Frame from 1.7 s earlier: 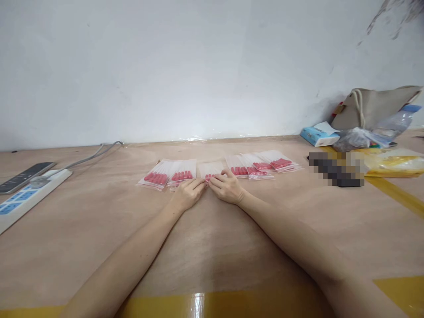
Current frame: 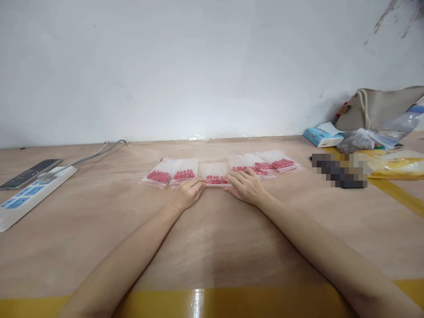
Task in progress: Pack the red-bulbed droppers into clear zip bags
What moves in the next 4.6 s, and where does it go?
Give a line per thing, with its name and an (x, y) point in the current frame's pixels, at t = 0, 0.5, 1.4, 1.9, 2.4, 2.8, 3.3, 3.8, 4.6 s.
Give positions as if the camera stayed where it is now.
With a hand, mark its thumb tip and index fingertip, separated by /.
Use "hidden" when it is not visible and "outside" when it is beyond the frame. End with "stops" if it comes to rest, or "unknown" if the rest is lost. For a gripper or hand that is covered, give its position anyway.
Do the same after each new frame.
clear zip bag of red droppers: (215, 174) (243, 166) (260, 162) (260, 162) (260, 162) (260, 162) (260, 162) (260, 162) hidden
clear zip bag of red droppers: (185, 169) (184, 170) (214, 172) (214, 170) (216, 170) (215, 171) (214, 170) (215, 172) (265, 161)
left hand: (206, 185)/(207, 185) (194, 186)/(191, 170) (217, 186)/(216, 168) (208, 184)/(210, 183) (206, 182)/(207, 183) (208, 182)/(208, 183) (207, 183)/(207, 185) (205, 184)/(207, 184) (197, 183)/(194, 177)
right hand: (227, 185)/(225, 179) (257, 164)/(250, 164) (227, 182)/(225, 178) (229, 178)/(228, 179) (233, 176)/(235, 181) (215, 181)/(217, 183) (220, 179)/(222, 183) (226, 181)/(225, 178) (280, 160)/(275, 159)

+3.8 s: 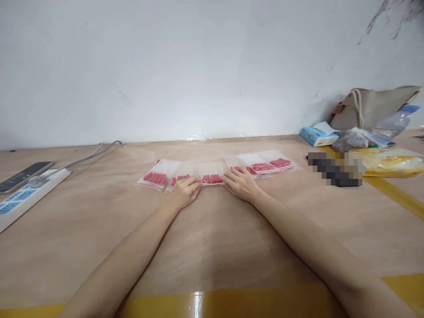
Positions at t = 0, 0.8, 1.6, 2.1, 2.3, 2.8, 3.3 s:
clear zip bag of red droppers: (212, 173) (262, 161) (267, 159) stops
clear zip bag of red droppers: (182, 175) (185, 175) (208, 170) stops
left hand: (203, 185)/(204, 185) (194, 183)/(191, 177) (203, 186)/(207, 180) (204, 183)/(206, 181) (204, 183)/(205, 183) (201, 183)/(204, 183) (214, 184)/(217, 181)
right hand: (223, 181)/(222, 178) (277, 160)/(272, 159) (224, 180)/(223, 181) (225, 177)/(226, 178) (224, 180)/(224, 180) (228, 178)/(228, 181) (222, 180)/(223, 182)

